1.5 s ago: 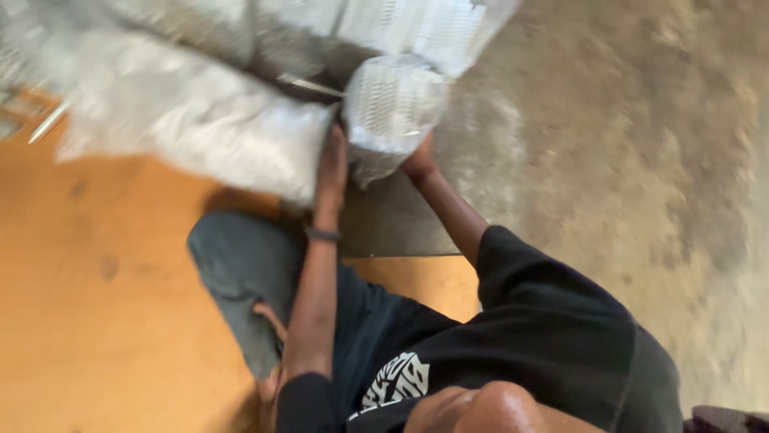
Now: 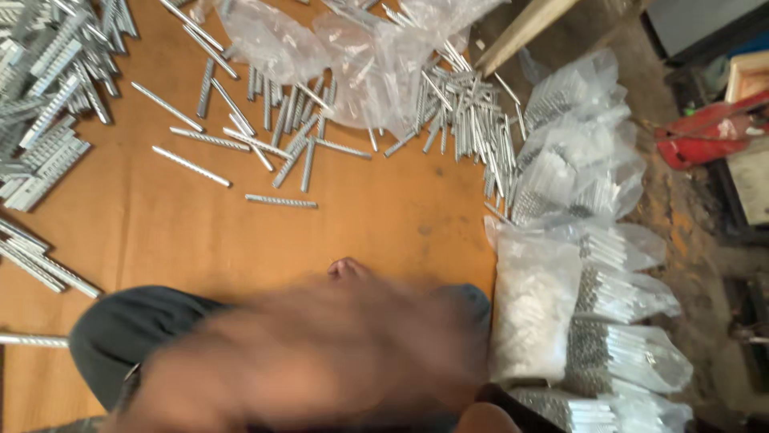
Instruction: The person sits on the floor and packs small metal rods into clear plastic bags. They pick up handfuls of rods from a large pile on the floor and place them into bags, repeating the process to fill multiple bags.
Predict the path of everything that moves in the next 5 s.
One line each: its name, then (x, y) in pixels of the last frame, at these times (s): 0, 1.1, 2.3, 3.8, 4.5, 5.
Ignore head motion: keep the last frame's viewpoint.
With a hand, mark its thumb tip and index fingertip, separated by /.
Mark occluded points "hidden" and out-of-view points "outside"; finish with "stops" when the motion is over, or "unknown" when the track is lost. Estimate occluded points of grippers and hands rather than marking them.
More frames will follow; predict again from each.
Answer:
clear plastic bag: (272, 42) (267, 113) (317, 266) (347, 221) (182, 236) (169, 244)
heap of short metal rods: (469, 118) (469, 118) (469, 118) (469, 118) (469, 118) (455, 142)
left hand: (262, 327)/(362, 205) (238, 104)/(244, 97) (330, 191)/(318, 210) (295, 198)/(288, 204) (252, 251)/(259, 216) unknown
right hand: (340, 269)/(331, 279) (343, 177)/(346, 164) (354, 241)/(356, 228) (416, 225)/(402, 210) (443, 177)/(432, 181) unknown

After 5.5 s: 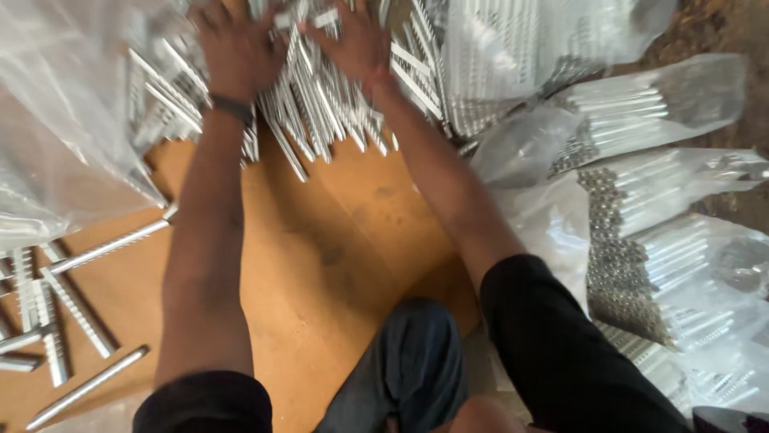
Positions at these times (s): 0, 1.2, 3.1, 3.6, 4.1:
crumpled clear plastic bag: (63, 126) (38, 156) hidden hidden hidden
heap of short metal rods: (310, 78) (307, 262) (285, 282) (172, 334) (172, 334)
bunch of loose metal rods: (42, 307) (42, 307) (42, 307) (17, 186) (137, 189)
right hand: (299, 30)/outside (321, 235)/(345, 198) (314, 207)/(326, 173) unknown

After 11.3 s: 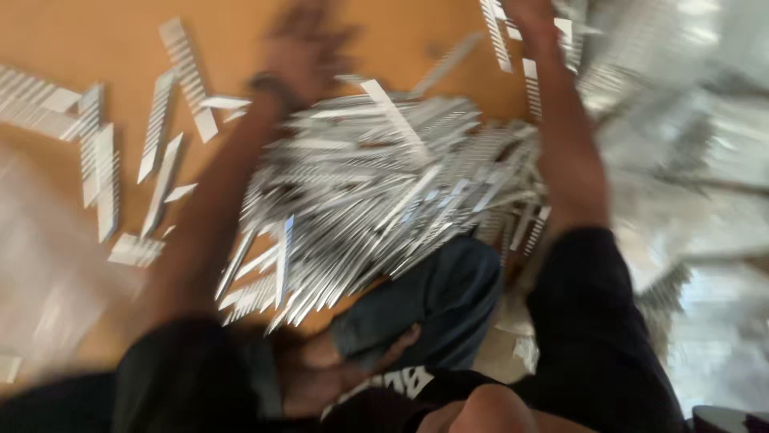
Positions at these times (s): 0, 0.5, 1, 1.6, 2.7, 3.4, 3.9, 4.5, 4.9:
clear plastic bag: (54, 271) (54, 271) (54, 271) (54, 271) (88, 327) (31, 334) (37, 341) (65, 336) (58, 328)
heap of short metal rods: (373, 192) (370, 191) (358, 212) (350, 220) stops
handful of metal rods: hidden hidden hidden hidden hidden hidden hidden (252, 255) (244, 283)
left hand: (348, 68)/(357, 25) (260, 136)/(247, 102) (214, 156)/(199, 149) (124, 398)/(35, 349) (1, 378)/outside (22, 390)/outside outside outside outside

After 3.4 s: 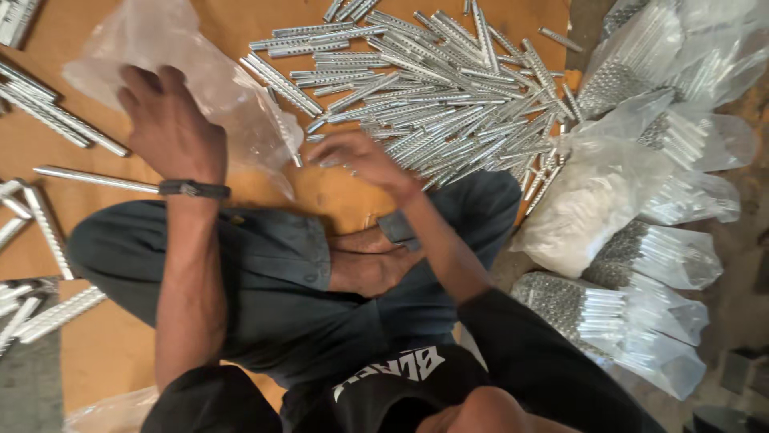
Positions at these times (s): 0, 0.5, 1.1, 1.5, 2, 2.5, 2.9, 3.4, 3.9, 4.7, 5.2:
clear plastic bag: (198, 90) (192, 103) (209, 112) (210, 102) (213, 113) (216, 120) (221, 121) (212, 111) (180, 94) (210, 96) (215, 102)
handful of metal rods: hidden hidden (348, 125) (368, 116) (342, 146) (355, 102) (327, 132) (329, 133) (209, 105) (164, 86) (166, 89)
left hand: (190, 120)/(184, 89) (155, 128)/(144, 96) (159, 114)/(144, 82) (162, 118)/(152, 84) (164, 116)/(146, 85) (165, 116)/(158, 101) (162, 116)/(162, 108) (169, 108)/(150, 93) (245, 121)/(229, 102) (111, 70)/(91, 50) (125, 76)/(101, 71)
right hand: (323, 149)/(308, 142) (361, 115)/(348, 100) (340, 137)/(335, 120) (346, 131)/(355, 124) (341, 152)/(337, 142) (333, 119)/(335, 110) (305, 136)/(307, 126) (300, 142)/(303, 140) (177, 134)/(174, 125) (289, 88)/(289, 65) (254, 124)/(254, 100)

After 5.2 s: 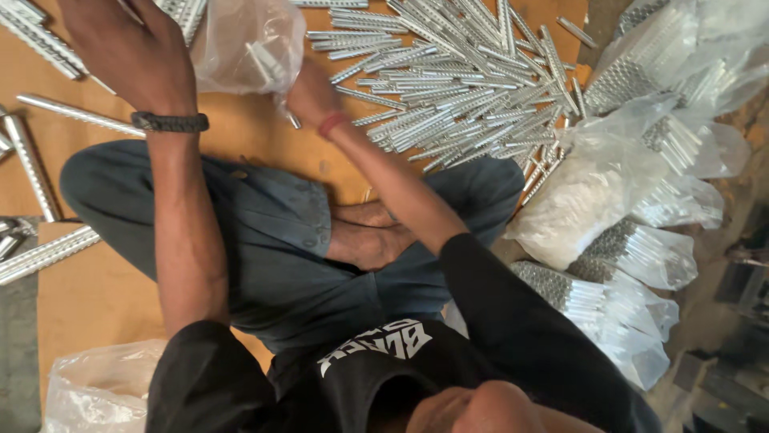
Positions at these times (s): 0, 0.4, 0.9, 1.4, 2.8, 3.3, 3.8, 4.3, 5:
clear plastic bag: (228, 42) (236, 42) (246, 42) (220, 34) (222, 43) (161, 15) (186, 18) (212, 23) (215, 26)
handful of metal rods: (180, 17) (185, 13) (190, 10) (177, 1) (183, 11) outside outside outside (196, 2)
handful of metal rods: (274, 78) (352, 113) (331, 88) (349, 25) (329, 105) (222, 25) outside (197, 3) (204, 9)
handful of metal rods: hidden hidden hidden hidden hidden hidden hidden (376, 69) (414, 71)
right hand: (266, 74)/(268, 47) (354, 127)/(345, 103) (333, 98)/(331, 76) (334, 45)/(338, 23) (299, 114)/(312, 116) (187, 35)/(193, 34) (244, 57)/(241, 57) (386, 88)/(374, 68) (384, 55)/(399, 57)

